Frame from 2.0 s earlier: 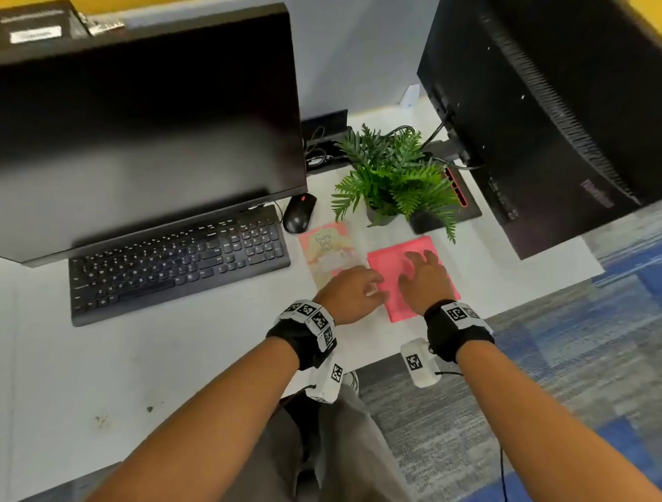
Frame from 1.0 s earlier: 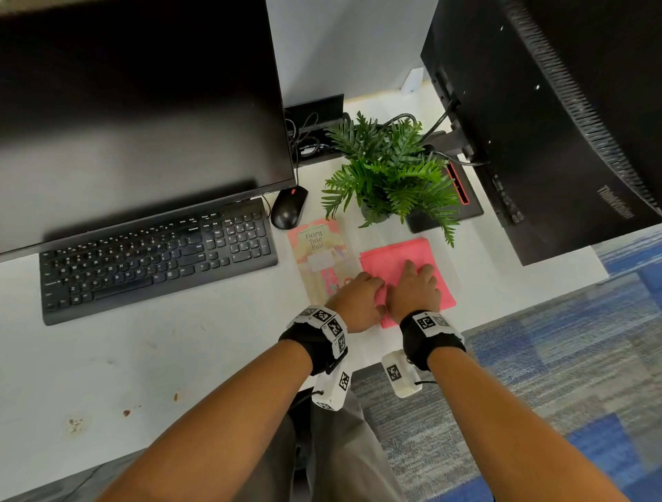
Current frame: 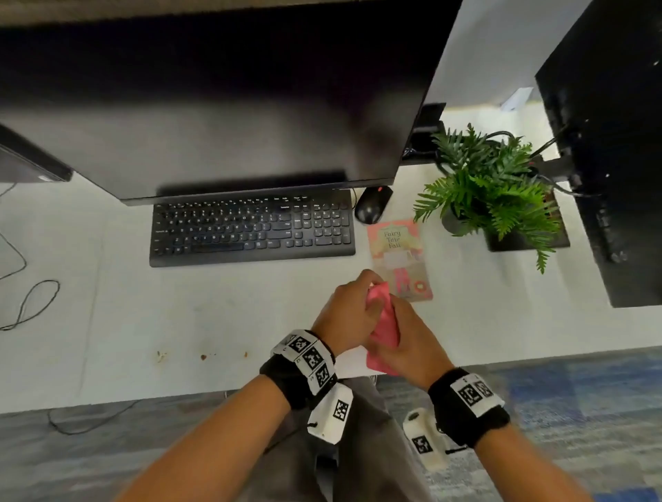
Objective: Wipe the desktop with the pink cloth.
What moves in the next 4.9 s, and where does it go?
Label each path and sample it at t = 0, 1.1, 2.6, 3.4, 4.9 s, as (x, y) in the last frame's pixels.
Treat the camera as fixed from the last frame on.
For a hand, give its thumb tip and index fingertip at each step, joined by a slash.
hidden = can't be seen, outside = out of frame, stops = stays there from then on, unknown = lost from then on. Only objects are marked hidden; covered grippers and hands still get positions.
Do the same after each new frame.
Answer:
pink cloth: (383, 323) (325, 309) (327, 316) (255, 300) (244, 312)
left hand: (379, 297)/(385, 284) (303, 330)/(302, 298) (237, 356)/(247, 348) (188, 354)/(202, 346) (162, 336)/(164, 327)
right hand: (361, 337)/(368, 310) (349, 317)/(340, 294) (297, 330)/(321, 297) (231, 307)/(240, 280) (231, 312)/(218, 310)

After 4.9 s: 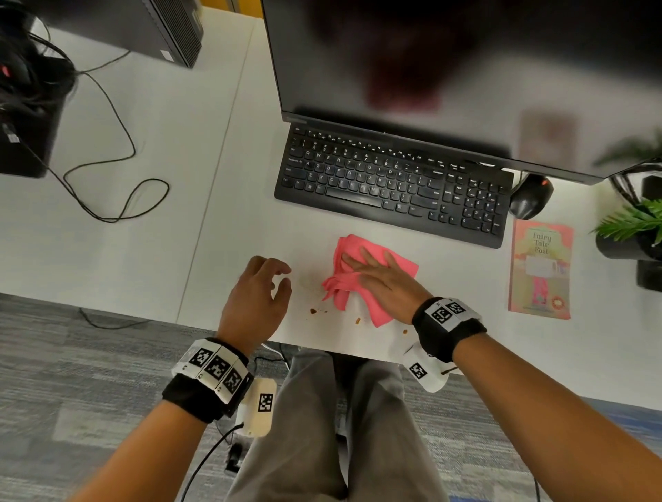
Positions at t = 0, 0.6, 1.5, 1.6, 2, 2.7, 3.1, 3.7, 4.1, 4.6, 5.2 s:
pink cloth: (370, 277) (323, 278) (286, 285) (292, 287) (324, 296) (391, 307) (397, 301) (324, 296) (356, 309) (420, 328) (454, 326)
left hand: (288, 281)/(290, 271) (257, 287)/(259, 277) (253, 293)/(258, 277) (261, 294)/(268, 280) (289, 297)/(295, 292) (306, 305)/(314, 296) (301, 303)/(310, 291) (295, 309)/(303, 287) (323, 308)/(338, 285) (384, 331)/(392, 320) (398, 340)/(406, 328)
right hand: (359, 274)/(339, 267) (316, 273)/(298, 249) (257, 311)/(252, 276) (262, 315)/(258, 279) (294, 324)/(288, 286) (365, 323)/(368, 286) (364, 307)/(379, 274) (295, 324)/(297, 281) (331, 329)/(322, 298) (388, 347)/(397, 303) (424, 324)/(446, 297)

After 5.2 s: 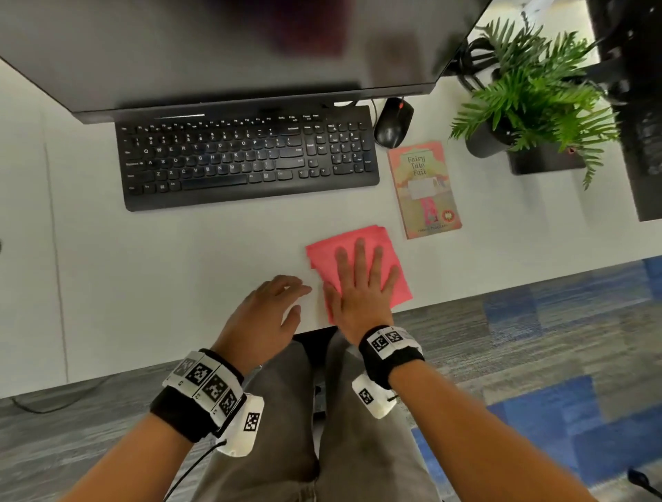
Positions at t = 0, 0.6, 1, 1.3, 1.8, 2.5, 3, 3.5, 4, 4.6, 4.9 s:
pink cloth: (359, 273) (394, 273) (370, 268) (382, 276) (381, 267) (349, 271) (411, 277) (440, 285) (360, 284) (396, 283) (413, 296)
left hand: (298, 309)/(309, 293) (318, 296)/(325, 276) (319, 293)/(325, 275) (322, 283)/(330, 275) (313, 278)/(319, 266) (307, 267)/(308, 270) (319, 268)/(323, 267) (343, 271)/(346, 269) (327, 262)/(332, 252) (368, 265)/(375, 262) (386, 275)/(400, 268)
right hand: (330, 283)/(344, 248) (372, 292)/(375, 254) (338, 285)/(351, 246) (361, 298)/(356, 261) (350, 278)/(364, 244) (326, 294)/(324, 257) (389, 293)/(388, 259) (415, 295)/(420, 261) (334, 291)/(325, 259) (392, 262)/(371, 269) (404, 289)/(389, 262)

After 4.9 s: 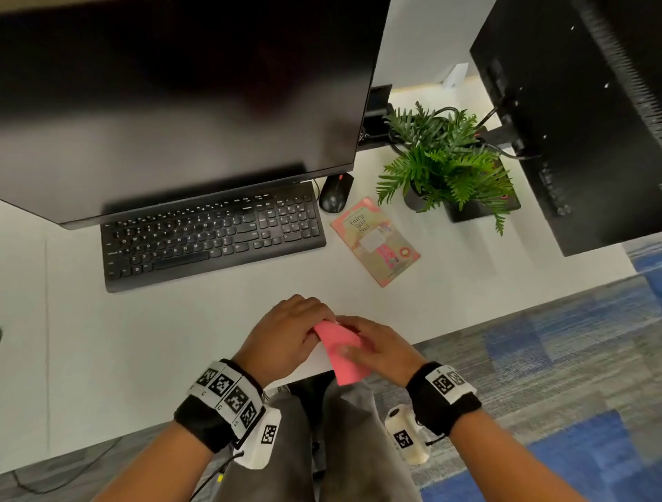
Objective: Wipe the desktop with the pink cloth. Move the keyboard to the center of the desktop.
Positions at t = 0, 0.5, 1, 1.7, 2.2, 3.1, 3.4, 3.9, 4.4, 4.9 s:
pink cloth: (342, 351) (347, 335) (397, 304) (459, 276) (459, 270) (467, 267) stops
black keyboard: (213, 235) (213, 235) (213, 235) (213, 235) (213, 235) (213, 235) (215, 235) (213, 237) (215, 265) (227, 298)
left hand: (321, 332)/(332, 325) (333, 332)/(335, 324) (372, 317)/(379, 304) (461, 293)/(440, 285) (444, 288)/(443, 265) (198, 259)/(188, 254) (133, 251)/(109, 246) (156, 241)/(107, 232) (164, 272)/(106, 254) (174, 302)/(124, 282)
right hand: (335, 345)/(333, 318) (344, 341)/(338, 318) (415, 289)/(405, 274) (492, 268)/(473, 256) (456, 284)/(457, 255) (306, 235)/(317, 227) (292, 213)/(316, 209) (270, 215)/(315, 197) (277, 242)/(317, 209) (294, 275)/(329, 241)

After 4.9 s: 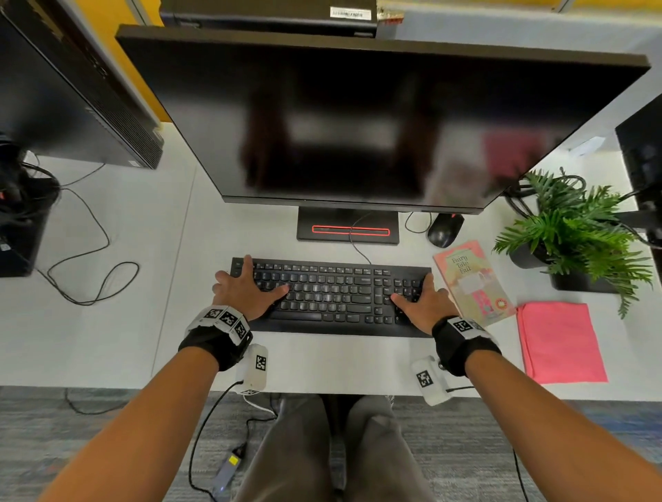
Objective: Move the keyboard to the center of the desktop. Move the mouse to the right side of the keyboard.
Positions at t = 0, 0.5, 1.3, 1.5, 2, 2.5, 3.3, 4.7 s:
black keyboard: (330, 297) (329, 283) stops
small pink and tan paperback book: (474, 284) (474, 284) (471, 282) (475, 284) (478, 284) (490, 320) (487, 327) (494, 332)
left hand: (287, 287)/(247, 256) (288, 276)/(248, 249) (388, 301)/(385, 291) (463, 316)/(452, 300) (490, 301)/(459, 278) (502, 335)/(469, 309) (494, 343)/(468, 319) (427, 321)/(422, 316)
right hand: (394, 294)/(431, 271) (392, 275)/(425, 259) (477, 286)/(493, 280) (496, 292)/(508, 285) (492, 293)/(499, 291) (509, 332)/(511, 332) (502, 334)/(506, 335) (431, 228)/(450, 221)

